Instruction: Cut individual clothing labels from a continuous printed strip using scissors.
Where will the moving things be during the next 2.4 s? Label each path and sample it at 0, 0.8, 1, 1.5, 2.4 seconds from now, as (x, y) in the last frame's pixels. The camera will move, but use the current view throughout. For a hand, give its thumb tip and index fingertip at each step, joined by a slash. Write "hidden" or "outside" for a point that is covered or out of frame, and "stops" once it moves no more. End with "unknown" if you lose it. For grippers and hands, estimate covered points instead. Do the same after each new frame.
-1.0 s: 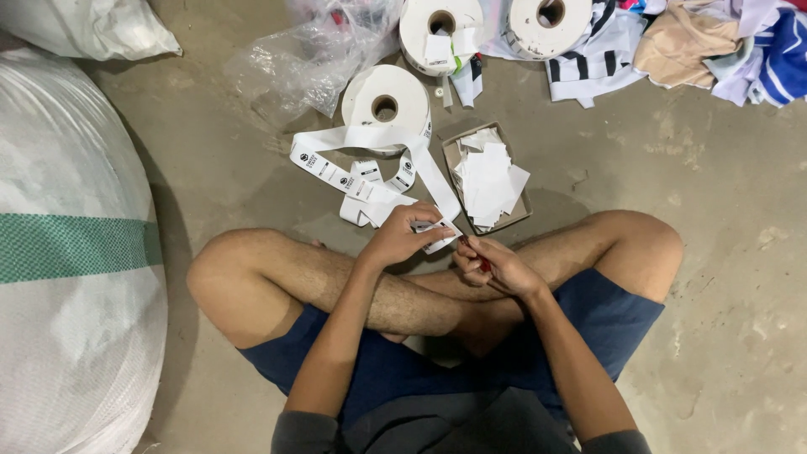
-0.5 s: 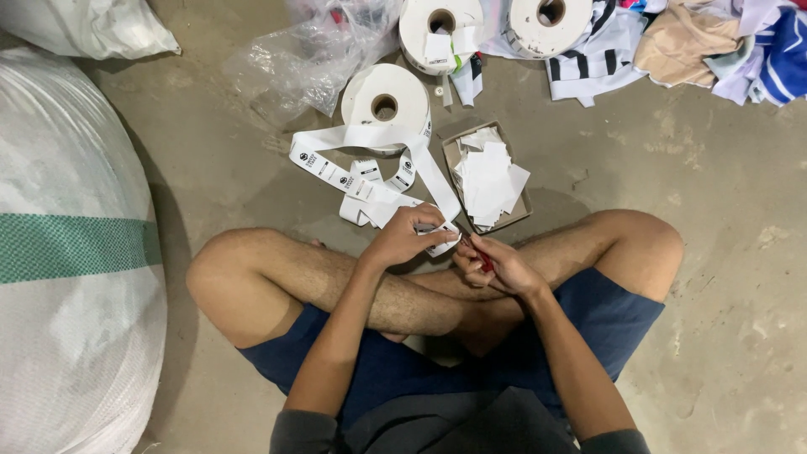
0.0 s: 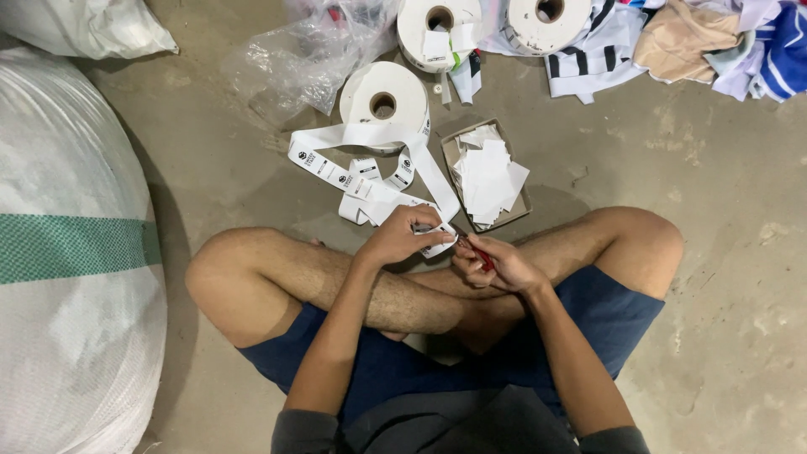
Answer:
left hand: (451, 238)/(444, 241) (452, 232)/(443, 237) (448, 231)/(442, 234) (441, 223)/(437, 227) (441, 220)/(437, 223)

